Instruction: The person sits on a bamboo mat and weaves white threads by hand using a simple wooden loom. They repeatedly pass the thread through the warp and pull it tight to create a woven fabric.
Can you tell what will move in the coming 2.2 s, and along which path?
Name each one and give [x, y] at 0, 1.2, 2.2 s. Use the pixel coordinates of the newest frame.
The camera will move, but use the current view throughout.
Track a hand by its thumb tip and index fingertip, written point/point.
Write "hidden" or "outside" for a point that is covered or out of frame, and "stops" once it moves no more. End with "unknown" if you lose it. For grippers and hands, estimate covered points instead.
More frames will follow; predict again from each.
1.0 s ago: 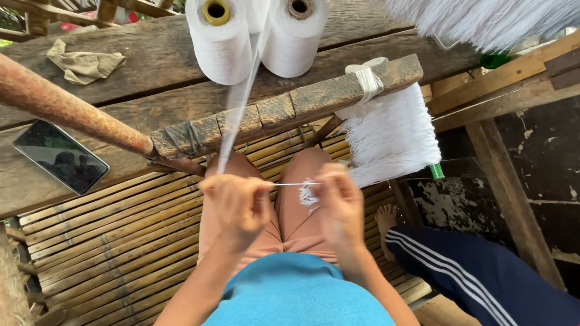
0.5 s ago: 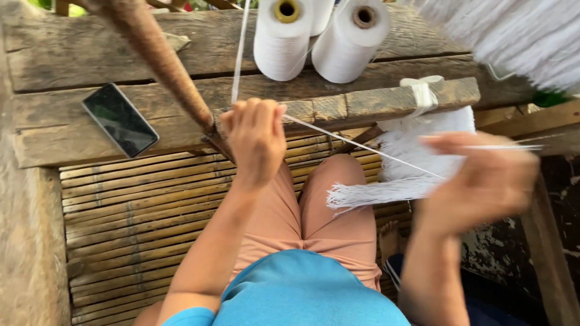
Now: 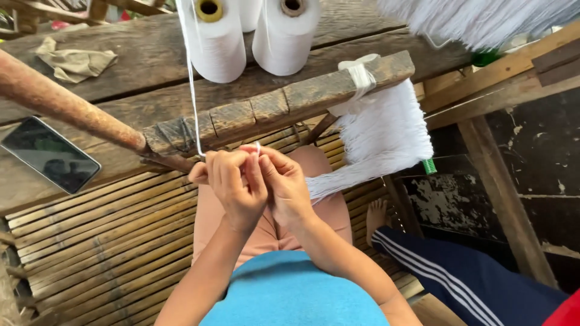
white thread strand: [256, 148] [263, 124] [237, 120]
left hand: [254, 156]/[252, 159] [261, 128]/[257, 136] [231, 111]/[223, 126]
right hand: [259, 159]/[252, 153] [264, 139]/[257, 135] [288, 137]/[284, 140]

